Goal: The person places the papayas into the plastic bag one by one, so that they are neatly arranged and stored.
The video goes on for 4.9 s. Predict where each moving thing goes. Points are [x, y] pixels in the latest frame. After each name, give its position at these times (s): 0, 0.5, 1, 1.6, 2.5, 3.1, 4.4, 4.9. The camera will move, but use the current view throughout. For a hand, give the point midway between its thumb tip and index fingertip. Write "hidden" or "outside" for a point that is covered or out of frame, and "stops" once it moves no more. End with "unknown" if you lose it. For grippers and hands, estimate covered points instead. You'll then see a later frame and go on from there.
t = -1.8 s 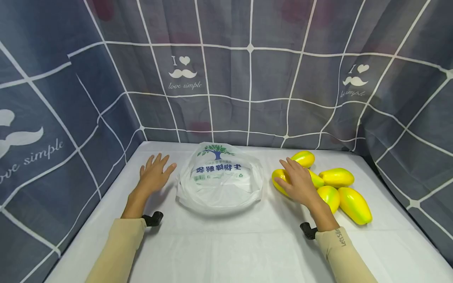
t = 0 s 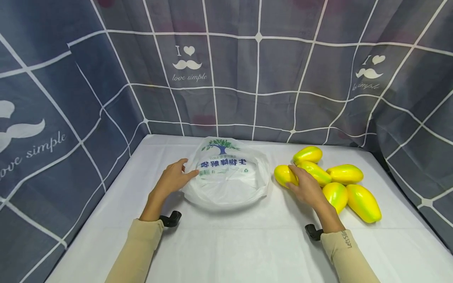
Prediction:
yellow papaya: [287, 177] [287, 177] [279, 163] [242, 150] [208, 156] [211, 158] stops
right hand: [289, 175] [290, 176] [282, 163] [245, 151] [209, 155] stops

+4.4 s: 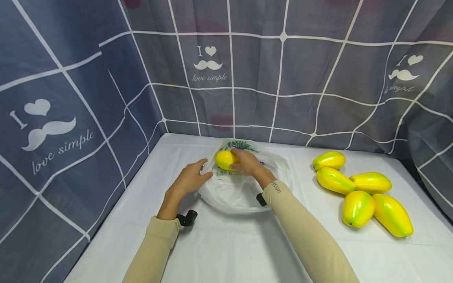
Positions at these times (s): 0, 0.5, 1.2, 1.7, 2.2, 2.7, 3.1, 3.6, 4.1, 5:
right hand: [228, 159] [227, 158] [229, 156] [238, 153] [265, 161] [305, 164] [329, 166] [331, 170] [329, 174] [326, 176]

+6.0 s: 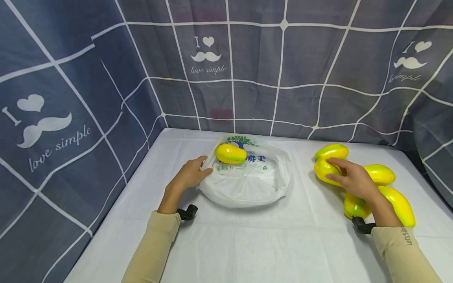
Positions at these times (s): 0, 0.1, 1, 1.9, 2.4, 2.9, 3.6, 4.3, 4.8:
yellow papaya: [330, 173] [329, 171] [310, 166] [261, 167] [239, 169] [228, 168] stops
right hand: [327, 168] [327, 168] [309, 166] [257, 167] [235, 170] [225, 168] [220, 166] [224, 168] [226, 168]

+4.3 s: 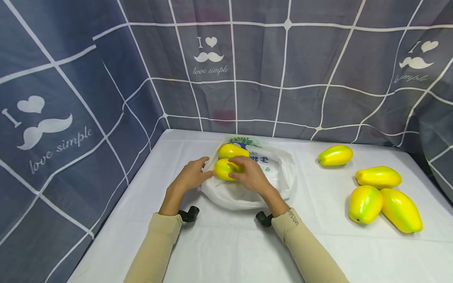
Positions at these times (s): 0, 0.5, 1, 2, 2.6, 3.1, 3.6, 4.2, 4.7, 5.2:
yellow papaya: [366, 204] [366, 204] [366, 204] [366, 204] [366, 204] [366, 204] [366, 204] [364, 203] [361, 203] [356, 202]
right hand: [227, 169] [228, 169] [228, 168] [251, 164] [287, 171] [314, 181] [345, 181] [357, 187] [353, 186] [353, 190]

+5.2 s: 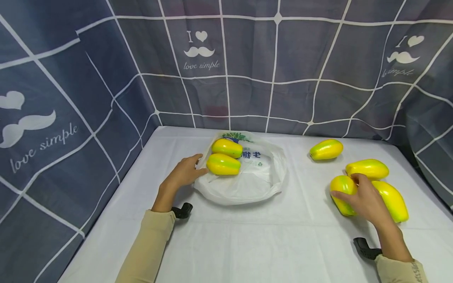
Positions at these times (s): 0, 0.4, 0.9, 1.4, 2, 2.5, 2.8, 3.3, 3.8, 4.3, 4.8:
yellow papaya: [345, 195] [342, 192] [342, 191] [340, 190] [337, 189] [331, 187] [325, 186] [319, 180] [309, 176] [295, 172] [282, 171]
right hand: [343, 183] [338, 182] [339, 184] [338, 183] [336, 183] [331, 181] [325, 182] [319, 178] [310, 176] [295, 172] [283, 173]

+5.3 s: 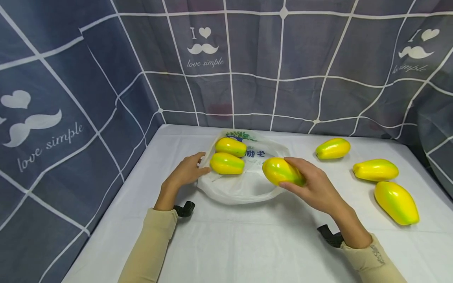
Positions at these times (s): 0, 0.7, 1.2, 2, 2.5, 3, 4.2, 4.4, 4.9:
yellow papaya: [283, 173] [264, 174] [254, 176] [232, 178] [226, 180] stops
right hand: [282, 174] [263, 174] [252, 177] [231, 177] [224, 178] [221, 179] [220, 182] unknown

